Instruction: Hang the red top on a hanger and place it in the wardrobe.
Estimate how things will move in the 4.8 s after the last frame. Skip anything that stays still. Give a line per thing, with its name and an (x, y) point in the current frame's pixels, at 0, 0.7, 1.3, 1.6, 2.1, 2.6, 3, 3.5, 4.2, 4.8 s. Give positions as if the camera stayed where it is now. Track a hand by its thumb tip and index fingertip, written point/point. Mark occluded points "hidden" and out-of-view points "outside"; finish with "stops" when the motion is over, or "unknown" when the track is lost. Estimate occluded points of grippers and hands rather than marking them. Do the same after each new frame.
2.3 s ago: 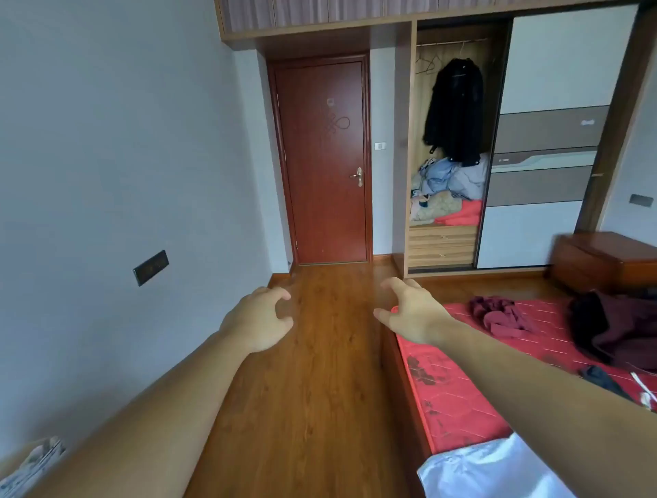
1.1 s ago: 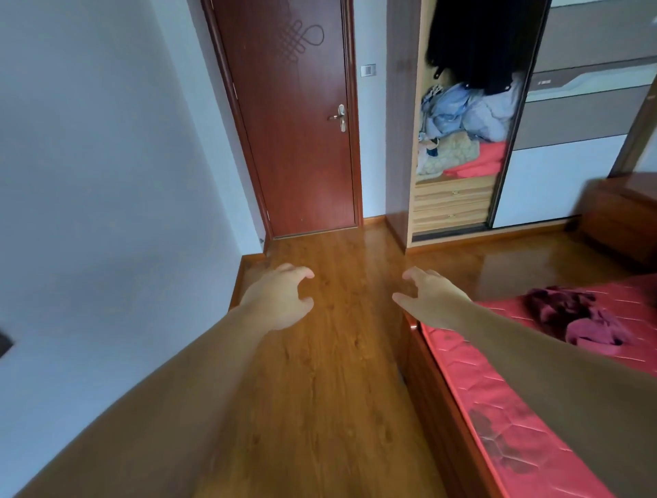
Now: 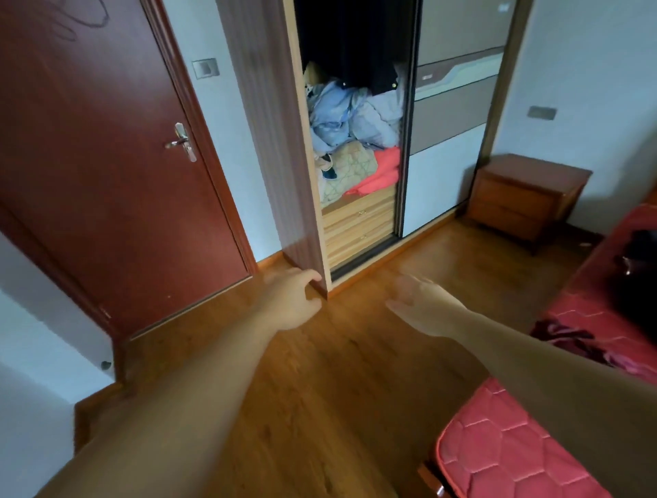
dark red shirt: (585, 344) (585, 344) (585, 344) (585, 344) (585, 344) (585, 344) (593, 364) outside outside outside
left hand: (320, 296)/(323, 272) (408, 192)/(416, 185) (569, 209)/(587, 208) (629, 235)/(654, 241) (647, 273)/outside (564, 340)/(602, 351) (584, 348)/(588, 354) outside outside outside
right hand: (386, 299)/(390, 281) (442, 204)/(455, 200) (595, 232)/(624, 243) (648, 253)/outside outside (586, 360)/(624, 396) (596, 377)/(588, 379) outside outside outside

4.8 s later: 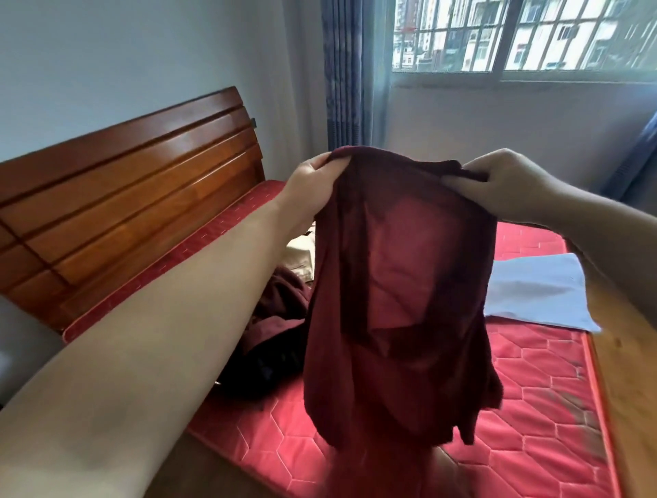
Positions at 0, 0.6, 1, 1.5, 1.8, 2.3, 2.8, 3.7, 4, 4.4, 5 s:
dark red shirt: (402, 298) (376, 276) (336, 258) (269, 290) (252, 293) (231, 288) (178, 293) hidden hidden hidden hidden
left hand: (350, 159)/(358, 158) (383, 162)/(392, 157) (290, 120)/(288, 117) (243, 144)/(263, 159) (203, 141)/(225, 155) (170, 163)/(173, 154) outside unknown
right hand: (442, 178)/(477, 199) (385, 129)/(417, 155) (373, 233)/(367, 240) (293, 202)/(291, 203) (268, 205)/(266, 206) (152, 120)/(150, 130) (235, 202)/(223, 217) unknown

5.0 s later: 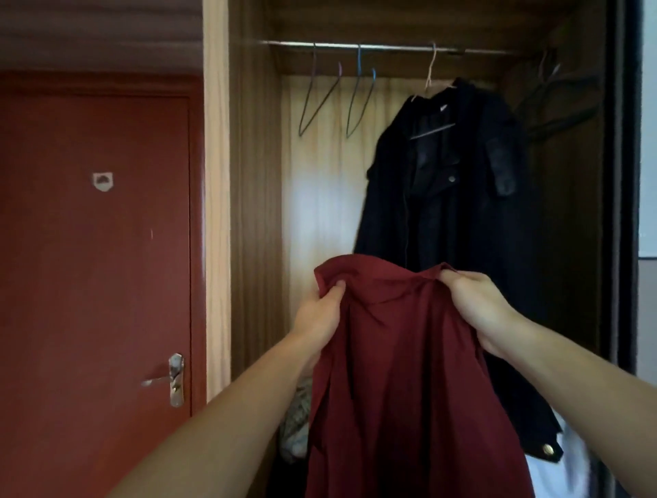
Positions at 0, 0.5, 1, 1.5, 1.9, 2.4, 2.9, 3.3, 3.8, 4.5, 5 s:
dark red shirt: (406, 380) (384, 276) (351, 208) (331, 194) (322, 199) (337, 217) (355, 251) (352, 320) (423, 474) outside outside
blue wire hanger: (360, 101) (360, 101) (360, 101) (357, 104) (359, 79) (377, 181) (400, 241) (394, 276) (545, 395) outside outside
left hand: (343, 279)/(345, 283) (376, 224)/(382, 235) (348, 171)/(355, 178) (328, 151)/(334, 159) (320, 157)/(325, 165) (335, 172)/(339, 181) (356, 189)/(362, 199) (350, 228)/(360, 241) (444, 277)/(451, 298) (592, 488)/(540, 467) outside
right hand: (434, 275)/(418, 287) (382, 202)/(375, 211) (362, 128)/(366, 139) (361, 70)/(361, 82) (377, 67)/(376, 73) (365, 155)/(361, 165) (372, 181)/(373, 199) (360, 228)/(383, 233) (460, 306)/(451, 318) outside outside

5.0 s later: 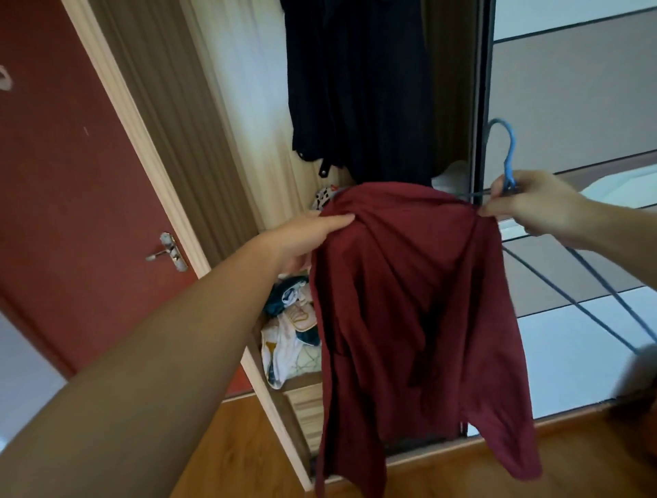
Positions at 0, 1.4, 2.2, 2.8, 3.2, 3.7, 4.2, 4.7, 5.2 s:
dark red shirt: (421, 318) (351, 327) (349, 341) (336, 359) (310, 354) (301, 359) (315, 362) (314, 347) (284, 365)
blue wire hanger: (534, 246) (422, 282) (418, 276) (386, 232) (366, 230) (279, 260) (275, 260) (283, 240) (253, 256)
left hand: (355, 220)/(358, 225) (328, 214)/(329, 207) (365, 228)/(382, 202) (349, 205)/(343, 211) (313, 196)/(322, 195) (232, 234)/(238, 240) (236, 247)/(243, 248) (245, 221)/(252, 219) (215, 238)/(224, 234)
right hand: (480, 212)/(492, 203) (411, 202)/(431, 235) (397, 199)/(416, 239) (386, 279)/(398, 271) (367, 318)/(364, 316) (387, 294)/(393, 291) (376, 237)/(372, 239) (383, 253)/(370, 263) (377, 285)/(382, 286)

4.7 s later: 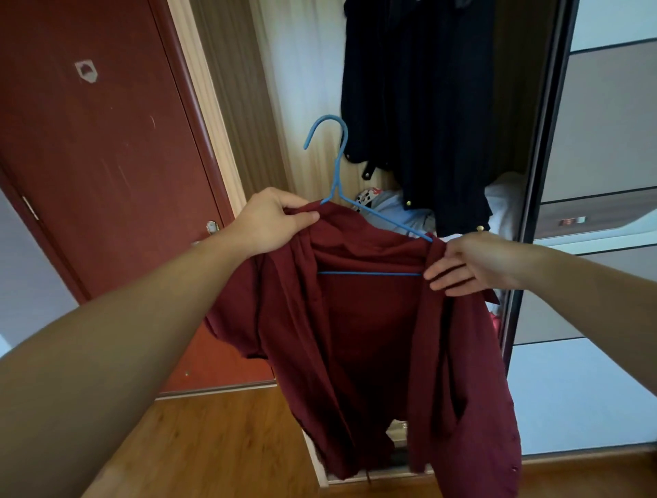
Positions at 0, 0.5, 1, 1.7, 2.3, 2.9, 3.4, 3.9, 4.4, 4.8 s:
dark red shirt: (370, 339) (341, 352) (353, 359) (355, 348) (360, 332) (396, 319) (415, 315) (430, 314) (423, 316) (435, 300)
blue wire hanger: (349, 234) (320, 247) (319, 254) (326, 258) (333, 255) (349, 219) (386, 214) (397, 213) (400, 183) (404, 148)
left hand: (316, 213)/(322, 212) (288, 226)/(296, 224) (286, 230)/(296, 226) (299, 238)/(301, 244) (312, 231)/(312, 241) (337, 213)/(344, 220) (344, 214)/(355, 194) (313, 199)/(326, 186) (376, 170)/(374, 172) (446, 176)/(438, 187)
right hand: (443, 255)/(428, 264) (435, 286)/(440, 287) (431, 293)/(410, 314) (421, 212)/(441, 200) (426, 204)/(442, 220) (375, 199)/(404, 226) (365, 174)/(376, 190) (388, 181)/(375, 196) (392, 150)/(385, 170) (391, 113)/(394, 133)

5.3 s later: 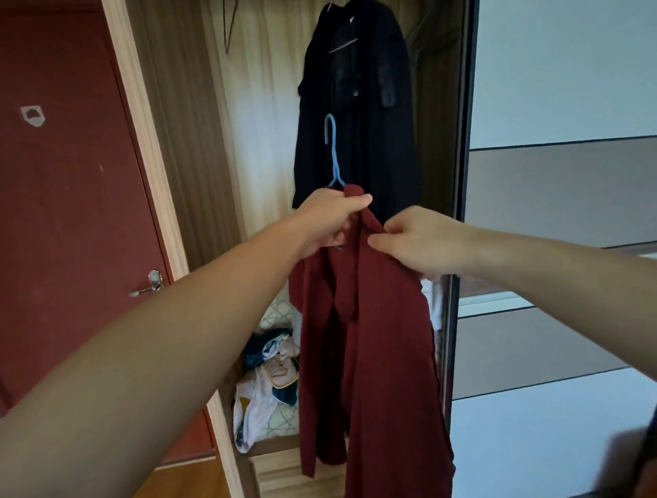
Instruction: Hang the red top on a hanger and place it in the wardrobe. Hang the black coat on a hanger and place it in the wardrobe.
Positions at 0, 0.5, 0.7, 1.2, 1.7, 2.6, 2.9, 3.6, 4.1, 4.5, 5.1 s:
dark red shirt: (375, 344) (372, 271) (331, 209) (241, 120) (282, 105) (293, 86) (291, 89) (304, 111) (293, 125) (270, 136) (283, 163)
blue wire hanger: (339, 205) (328, 134) (298, 93) (249, 30) (276, 11) outside outside (290, 13) (282, 8) (282, 8) hidden
left hand: (372, 199)/(363, 208) (388, 179)/(372, 168) (353, 227)/(327, 167) (288, 160)/(262, 137) (310, 141)/(306, 118) (299, 116)/(296, 98) (298, 114)/(297, 101) (308, 123)/(304, 117) (310, 133)/(296, 111) (314, 157)/(300, 128) (419, 288)/(439, 261)
right hand: (368, 238)/(388, 259) (348, 137)/(352, 140) (312, 106)/(313, 109) (250, 44)/(250, 53) (283, 22)/(281, 31) (295, 9)/(295, 20) (294, 10)/(293, 22) (295, 34)/(301, 37) (292, 68)/(306, 70) (308, 121)/(328, 115) (483, 281)/(514, 256)

